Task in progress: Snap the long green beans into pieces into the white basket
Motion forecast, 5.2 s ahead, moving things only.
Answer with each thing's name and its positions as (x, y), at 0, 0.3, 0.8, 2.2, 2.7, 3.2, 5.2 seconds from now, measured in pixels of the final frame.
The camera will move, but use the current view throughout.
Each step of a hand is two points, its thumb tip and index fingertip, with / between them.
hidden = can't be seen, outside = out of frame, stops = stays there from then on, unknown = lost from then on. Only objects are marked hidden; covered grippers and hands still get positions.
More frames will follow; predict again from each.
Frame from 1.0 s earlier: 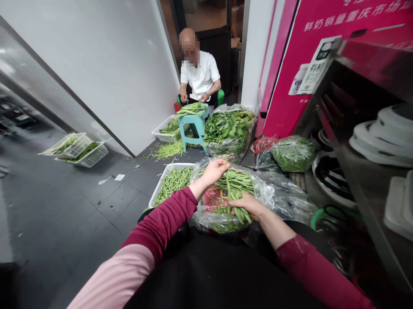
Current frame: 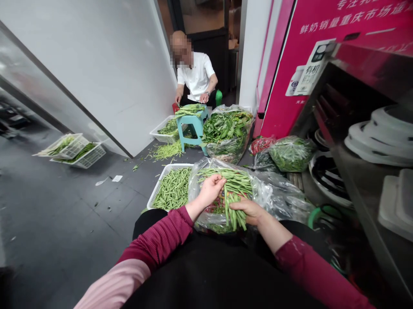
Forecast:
left hand: (227, 180)/(223, 186) (228, 186)/(226, 188) (228, 191)/(224, 195) unknown
right hand: (230, 206)/(225, 197) (231, 196)/(230, 194) (228, 201)/(227, 200) unknown

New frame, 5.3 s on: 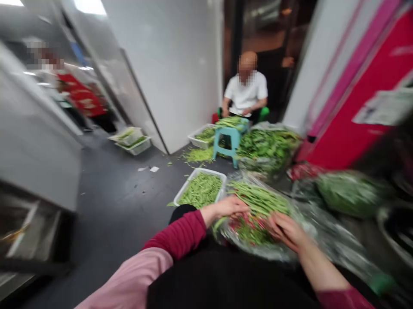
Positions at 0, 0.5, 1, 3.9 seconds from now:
handful of long green beans: (279, 228) (259, 216) (258, 214) hidden
left hand: (253, 212)/(253, 220) (257, 215)/(255, 215) (245, 209)/(243, 211) (247, 216)/(247, 212)
right hand: (271, 216)/(276, 230) (259, 208)/(256, 214) (264, 216)/(264, 226) (267, 209)/(267, 213)

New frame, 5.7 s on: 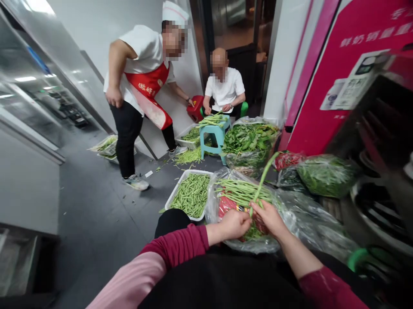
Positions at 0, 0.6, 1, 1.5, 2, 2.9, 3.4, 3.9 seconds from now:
red plastic stool: (196, 107) (196, 107) (196, 107) (196, 107) (196, 107) (196, 107) (197, 138) (188, 166)
handful of long green beans: (259, 191) (248, 205) (263, 215) (255, 217) (261, 214) (254, 222) (257, 204) hidden
left hand: (253, 224)/(252, 231) (240, 179)/(238, 184) (248, 193)/(244, 196) (249, 197)/(247, 201) (255, 217)/(253, 217) (247, 206)/(243, 210) (218, 167)/(213, 163) (232, 181)/(234, 178)
right hand: (250, 203)/(253, 207) (248, 214)/(247, 217) (257, 198)/(260, 207) (248, 208)/(248, 215) (253, 200)/(255, 208) (247, 208)/(251, 212) (252, 196)/(252, 199) unknown

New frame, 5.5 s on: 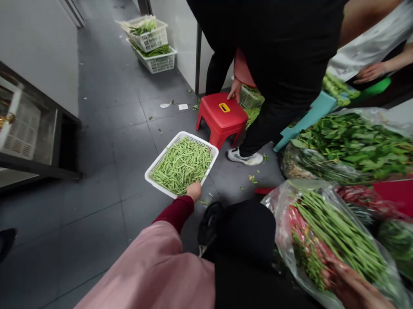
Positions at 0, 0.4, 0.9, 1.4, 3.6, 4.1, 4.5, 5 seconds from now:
white plastic basket of snapped beans: (182, 165) (182, 172) (192, 162) (199, 156) stops
left hand: (201, 185)/(198, 183) (195, 200)/(197, 199) unknown
right hand: (339, 268)/(334, 263) (338, 271)/(333, 265) (367, 295)/(359, 287) outside outside outside unknown

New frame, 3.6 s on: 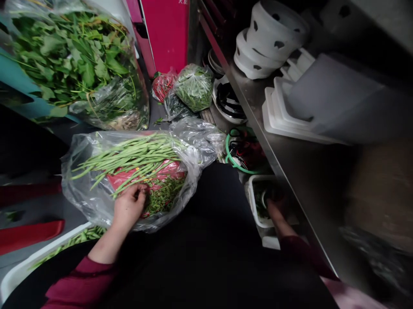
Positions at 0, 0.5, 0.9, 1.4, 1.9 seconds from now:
green plastic colander of utensils: (247, 151) (243, 151) (230, 143) (208, 129) (71, 188)
bunch of red scissors and kitchen tools: hidden hidden hidden (214, 120) (70, 167)
left hand: (143, 191)/(145, 189) (140, 192)/(142, 190) (129, 201)/(133, 200) (115, 201)/(121, 198) (74, 235)/(80, 222)
right hand: (267, 197)/(272, 191) (243, 170)/(240, 171) unknown

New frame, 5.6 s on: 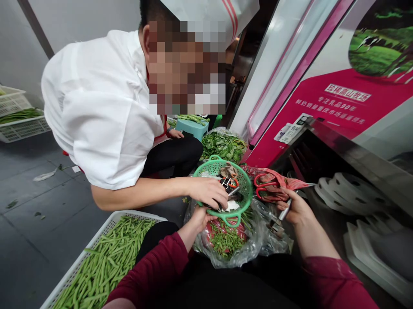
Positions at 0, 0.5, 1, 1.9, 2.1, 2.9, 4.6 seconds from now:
green plastic colander of utensils: (223, 189) (222, 187) (221, 186) (224, 190) (224, 192) (223, 190) (312, 255)
bunch of red scissors and kitchen tools: (277, 189) (282, 191) (276, 190) (248, 185) (241, 181) (234, 182) (324, 264)
left hand: (216, 186)/(218, 189) (212, 202)/(211, 199) (211, 200)/(210, 197) (214, 203)/(213, 199) (213, 203)/(213, 201) (213, 202)/(214, 201) (275, 224)/(273, 224)
right hand: (279, 189)/(279, 190) (283, 194)/(282, 195) (280, 191)/(286, 199) (248, 184)/(250, 183) (240, 178)/(242, 178) (236, 179)/(237, 177) (322, 276)/(320, 277)

